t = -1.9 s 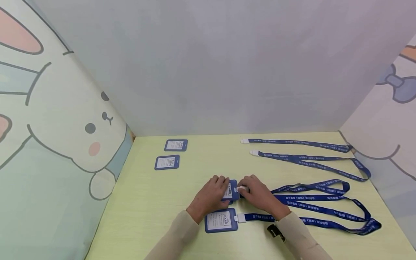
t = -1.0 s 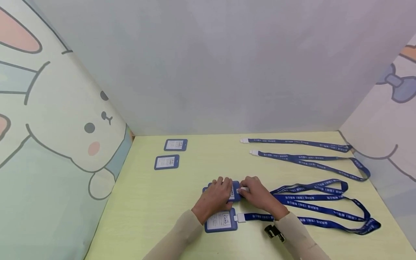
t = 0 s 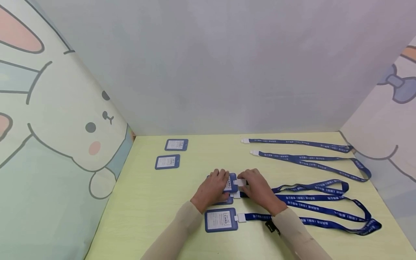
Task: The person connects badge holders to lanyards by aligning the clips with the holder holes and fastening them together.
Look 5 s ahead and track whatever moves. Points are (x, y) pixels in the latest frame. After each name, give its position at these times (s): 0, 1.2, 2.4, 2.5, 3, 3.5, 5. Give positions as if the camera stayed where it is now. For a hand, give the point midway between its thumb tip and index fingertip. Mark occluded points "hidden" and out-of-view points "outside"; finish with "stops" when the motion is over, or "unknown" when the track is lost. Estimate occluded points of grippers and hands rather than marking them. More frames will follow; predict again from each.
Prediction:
blue badge holder: (222, 183) (220, 177) stops
left hand: (231, 185) (226, 178) (226, 177) (226, 177) (225, 177) (214, 170) (180, 163)
right hand: (240, 184) (236, 177) (235, 176) (235, 176) (237, 175) (246, 170) (261, 157)

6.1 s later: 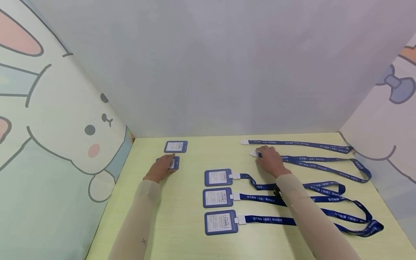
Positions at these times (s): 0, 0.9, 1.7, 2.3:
blue badge holder: (167, 163) (169, 166) (183, 166) (195, 167)
blue lanyard with white clip: (313, 162) (313, 163) (311, 165) (304, 166)
left hand: (173, 164) (174, 168) (190, 167) (203, 168)
right hand: (259, 155) (257, 157) (254, 160) (247, 160)

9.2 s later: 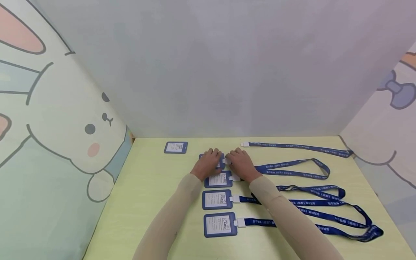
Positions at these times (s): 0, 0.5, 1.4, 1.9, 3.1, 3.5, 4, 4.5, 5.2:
blue badge holder: (176, 147) (176, 147) (176, 147) (176, 147) (176, 147) (176, 148) (176, 149) (178, 151) (184, 152)
left hand: (222, 162) (222, 161) (222, 162) (210, 154) (183, 148) (182, 148) (181, 149) (180, 154) (187, 154)
right hand: (228, 161) (228, 160) (228, 161) (238, 155) (247, 147) (248, 146) (249, 148) stops

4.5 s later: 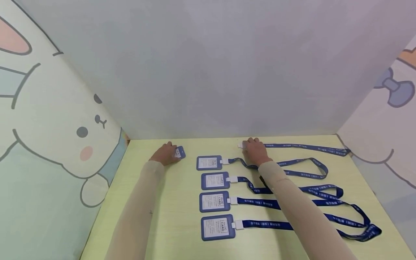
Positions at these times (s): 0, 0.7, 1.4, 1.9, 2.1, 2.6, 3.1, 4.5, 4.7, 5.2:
blue badge holder: (174, 153) (181, 154) (196, 152) (202, 151) (203, 150) (206, 152) (207, 152) (210, 154) stops
blue lanyard with white clip: (296, 146) (295, 148) (290, 150) (282, 151) (279, 151) (274, 151) stops
left hand: (176, 155) (183, 155) (201, 153) (207, 151) (208, 151) (212, 152) (213, 153) (217, 155) stops
right hand: (246, 149) (244, 150) (239, 150) (231, 150) (228, 150) (224, 151) stops

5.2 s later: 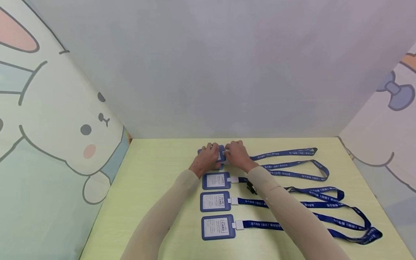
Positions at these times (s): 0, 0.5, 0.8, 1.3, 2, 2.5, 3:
left hand: (220, 155) (221, 156) (221, 155) (217, 149) stops

